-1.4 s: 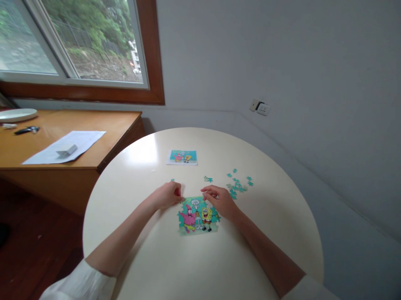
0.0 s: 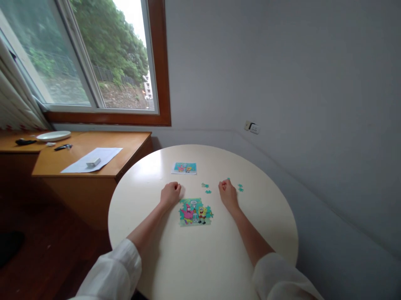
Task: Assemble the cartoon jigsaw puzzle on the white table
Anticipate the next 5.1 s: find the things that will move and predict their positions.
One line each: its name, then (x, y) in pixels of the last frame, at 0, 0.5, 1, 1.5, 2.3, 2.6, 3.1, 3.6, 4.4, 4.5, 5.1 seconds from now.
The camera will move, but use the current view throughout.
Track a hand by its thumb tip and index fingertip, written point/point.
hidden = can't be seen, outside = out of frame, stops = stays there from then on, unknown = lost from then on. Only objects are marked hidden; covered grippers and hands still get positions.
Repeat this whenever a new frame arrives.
left hand: (179, 186)/(176, 193) (177, 183)/(173, 190) (175, 182)/(171, 188) stops
right hand: (221, 183)/(221, 186) (215, 183)/(224, 190) (230, 180)/(228, 186) unknown

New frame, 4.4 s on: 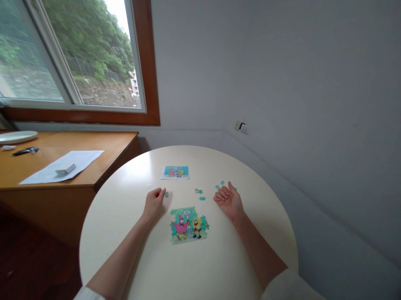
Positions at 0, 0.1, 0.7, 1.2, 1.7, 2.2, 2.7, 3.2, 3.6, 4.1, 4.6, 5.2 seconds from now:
small teal jigsaw piece: (222, 182) (222, 182) (222, 182) (222, 182) (223, 183) (223, 183) (221, 182) (219, 182) (215, 179) (198, 195) (197, 211) (196, 211)
right hand: (228, 181)/(230, 196) (228, 181)/(230, 196) (251, 180)/(247, 195) (238, 182)/(241, 194) (222, 182)/(225, 181) (223, 184)/(222, 182) (222, 184)/(222, 183) (220, 184)/(220, 183) (217, 178)/(216, 178) (200, 197)/(199, 196) (198, 212)/(199, 213) (198, 212)/(199, 214)

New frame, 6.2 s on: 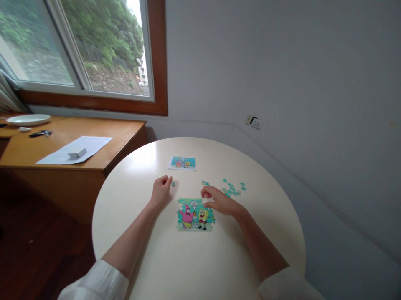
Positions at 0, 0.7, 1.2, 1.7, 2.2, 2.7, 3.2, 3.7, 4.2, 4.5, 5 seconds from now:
small teal jigsaw piece: (174, 183) (174, 183) (174, 183) (174, 183) (174, 183) (174, 183) (173, 183) (174, 185) (177, 196) stops
left hand: (171, 177)/(164, 186) (171, 177)/(164, 186) (201, 204)/(200, 202) unknown
right hand: (206, 206)/(204, 200) (219, 181)/(223, 185) (233, 177)/(239, 188) (238, 176)/(243, 187) (238, 177)/(243, 187) (237, 178)/(242, 188) stops

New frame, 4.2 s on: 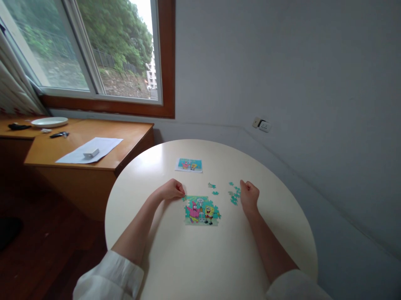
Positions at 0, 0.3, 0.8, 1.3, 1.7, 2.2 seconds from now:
left hand: (183, 196)/(182, 197) (183, 196)/(182, 197) (184, 196)/(182, 196) (184, 197)/(183, 196) (182, 197)/(183, 196) (180, 184)/(179, 185)
right hand: (242, 182)/(248, 192) (241, 182)/(248, 192) (241, 182)/(247, 192) (241, 182)/(247, 192) (241, 182)/(247, 192) (241, 180)/(243, 186)

